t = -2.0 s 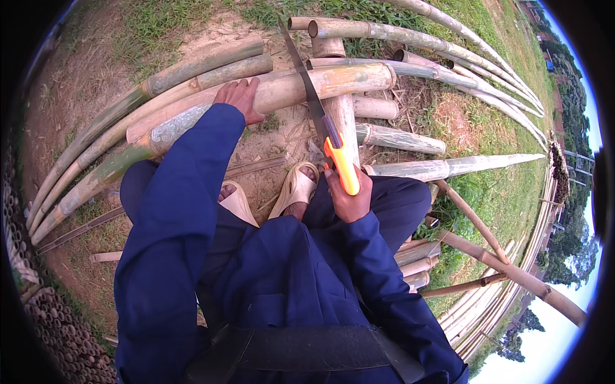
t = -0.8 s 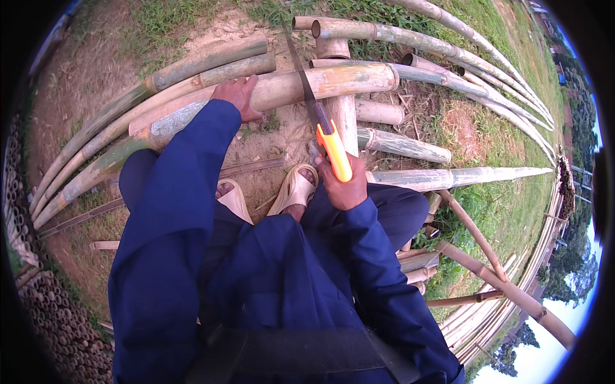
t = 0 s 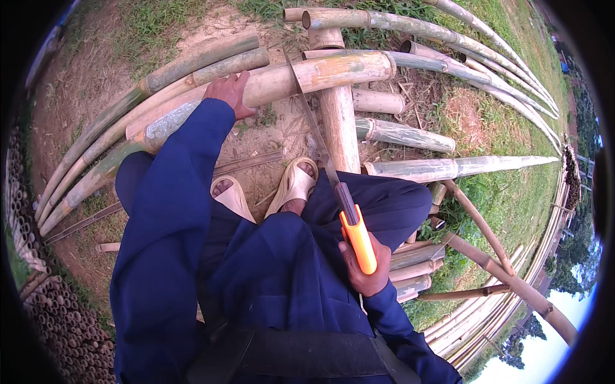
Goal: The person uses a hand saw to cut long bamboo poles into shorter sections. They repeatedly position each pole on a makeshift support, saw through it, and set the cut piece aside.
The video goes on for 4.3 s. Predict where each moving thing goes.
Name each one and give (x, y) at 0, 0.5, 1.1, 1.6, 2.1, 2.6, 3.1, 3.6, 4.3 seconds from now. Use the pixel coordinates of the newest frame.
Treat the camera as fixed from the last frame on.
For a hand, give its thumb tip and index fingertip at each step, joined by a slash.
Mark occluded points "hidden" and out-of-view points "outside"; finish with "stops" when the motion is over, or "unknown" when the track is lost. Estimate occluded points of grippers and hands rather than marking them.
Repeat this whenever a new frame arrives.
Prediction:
hand saw with orange-yellow handle: (333, 180) (332, 177) (325, 142) (311, 112) (312, 117) (308, 94) (309, 101) (308, 98) (311, 103)
right hand: (334, 234)/(343, 214) (331, 233)/(341, 213) (329, 200)/(332, 185) (316, 178)/(320, 167) (317, 181)/(322, 174) (312, 151)/(313, 143) (314, 163)/(318, 154) (309, 151)/(314, 148) (312, 164)/(314, 154)

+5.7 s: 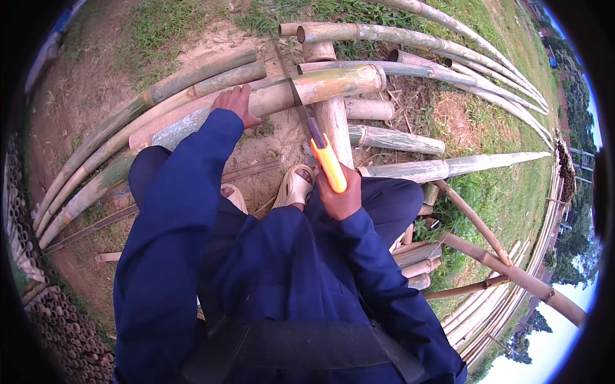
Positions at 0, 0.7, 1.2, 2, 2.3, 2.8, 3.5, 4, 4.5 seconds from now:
hand saw with orange-yellow handle: (308, 120) (317, 148) (319, 152) (302, 102) (327, 176) (328, 180) (307, 112) (297, 100) (301, 97)
right hand: (321, 188)/(325, 181) (323, 200)/(326, 185) (323, 201)/(326, 184) (310, 155)/(313, 155) (334, 222)/(339, 207) (331, 221)/(335, 204) (315, 167)/(320, 166) (299, 146)/(306, 148) (302, 144)/(309, 145)

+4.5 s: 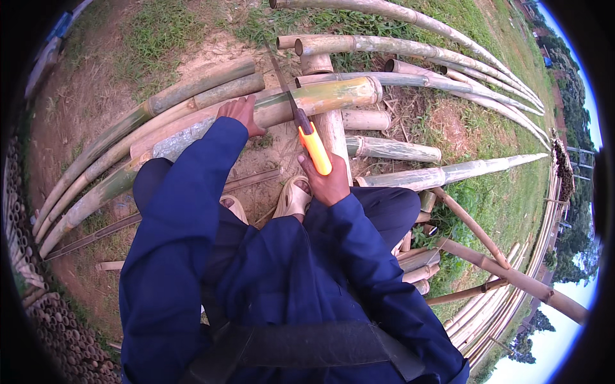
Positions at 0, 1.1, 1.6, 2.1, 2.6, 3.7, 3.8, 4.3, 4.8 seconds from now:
hand saw with orange-yellow handle: (299, 115) (307, 149) (322, 171) (318, 169) (326, 187) (319, 185) (304, 140) (307, 151) (312, 171)
long green bamboo pole with gray patch: (178, 143) (172, 146) (159, 131) (162, 138) (163, 135) (167, 137) stops
left hand: (262, 133)/(250, 101) (256, 130)/(247, 99) (252, 115)/(241, 78) (254, 120)/(244, 87) (252, 119)/(242, 85) (252, 120)/(242, 90) stops
right hand: (300, 161)/(307, 162) (311, 199)/(316, 190) (323, 219)/(327, 204) (321, 217)/(325, 203) (331, 232)/(333, 217) (325, 230)/(325, 216) (313, 197)/(314, 190) (313, 203)/(316, 193) (315, 219)/(318, 205)

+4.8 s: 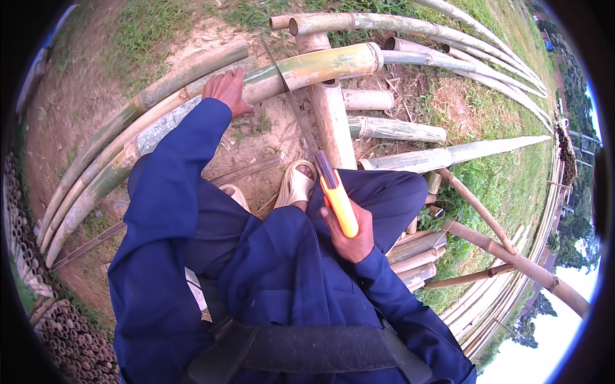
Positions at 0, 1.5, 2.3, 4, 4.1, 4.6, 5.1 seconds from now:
hand saw with orange-yellow handle: (316, 155) (315, 151) (296, 92) (305, 112) (320, 161) (319, 137) (308, 103)
long green bamboo pole with gray patch: (160, 131) (173, 110) (188, 106) (154, 125) (152, 125) (165, 122) (165, 126)
left hand: (250, 107)/(238, 77) (242, 101)/(235, 66) (242, 101)/(237, 67) (253, 96)/(246, 64) (250, 98)/(241, 65) (257, 98)/(243, 70) (259, 105)/(250, 69)
right hand: (321, 205)/(324, 190) (314, 198)/(318, 189) (291, 141)/(298, 139) (298, 153)/(304, 149) (323, 208)/(327, 195) (325, 190)/(328, 179) (315, 164)/(319, 158)

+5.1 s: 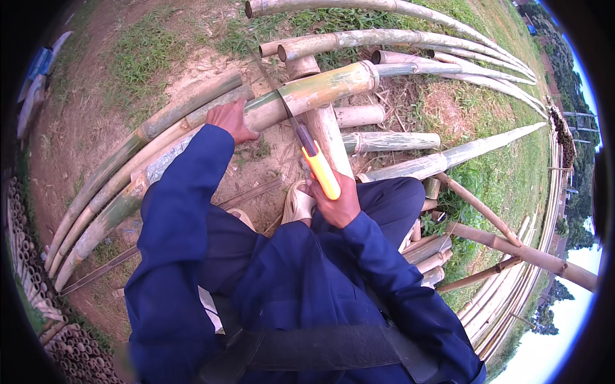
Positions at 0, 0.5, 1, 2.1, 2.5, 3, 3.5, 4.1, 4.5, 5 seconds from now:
hand saw with orange-yellow handle: (298, 128) (291, 109) (287, 109) (280, 106) (298, 140) (280, 123) (284, 127) (323, 186) (306, 154) (303, 149)
long green bamboo pole with gray patch: (166, 160) (164, 157) (168, 158) (174, 147) (164, 157) (176, 155) (161, 173) (153, 170) (160, 169) (161, 172)
left hand: (253, 133)/(240, 99) (252, 126)/(238, 94) (254, 135)/(241, 103) (240, 127)/(227, 94) (240, 129)/(229, 98) (243, 138)/(233, 107) (250, 138)/(238, 110) (248, 134)/(234, 106) (252, 139)/(238, 111) (253, 140)/(237, 112)
right hand: (311, 184)/(314, 179) (304, 165)/(310, 165) (299, 159)/(305, 158) (287, 160)/(293, 155) (307, 189)/(310, 183) (283, 165)/(289, 158) (287, 170)/(293, 159) (338, 237)/(341, 221) (319, 206)/(322, 195) (320, 202)/(322, 193)

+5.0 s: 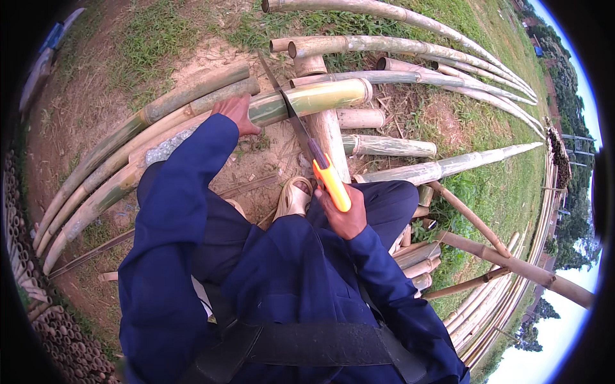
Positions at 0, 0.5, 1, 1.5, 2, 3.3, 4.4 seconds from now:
hand saw with orange-yellow handle: (308, 143) (310, 154) (310, 140) (443, 155) (429, 138) (417, 154) (417, 154)
long green bamboo pole with gray patch: (164, 151) (163, 151) (166, 150) (179, 155) (196, 158) stops
short yellow-green bamboo section: hidden hidden (332, 94) (332, 94) (335, 95) (456, 193) (392, 260)
left hand: (257, 131)/(245, 103) (254, 129)/(245, 102) (256, 133)/(246, 104) (256, 147)/(247, 119) (298, 105)/(291, 73) (403, 189)/(409, 133) (315, 210)/(315, 194)
right hand: (318, 197)/(321, 189) (319, 208)/(322, 197) (321, 191)/(323, 183) (427, 198)/(424, 204) (410, 142)/(419, 140) (459, 203)/(451, 192) (371, 267)/(388, 267)

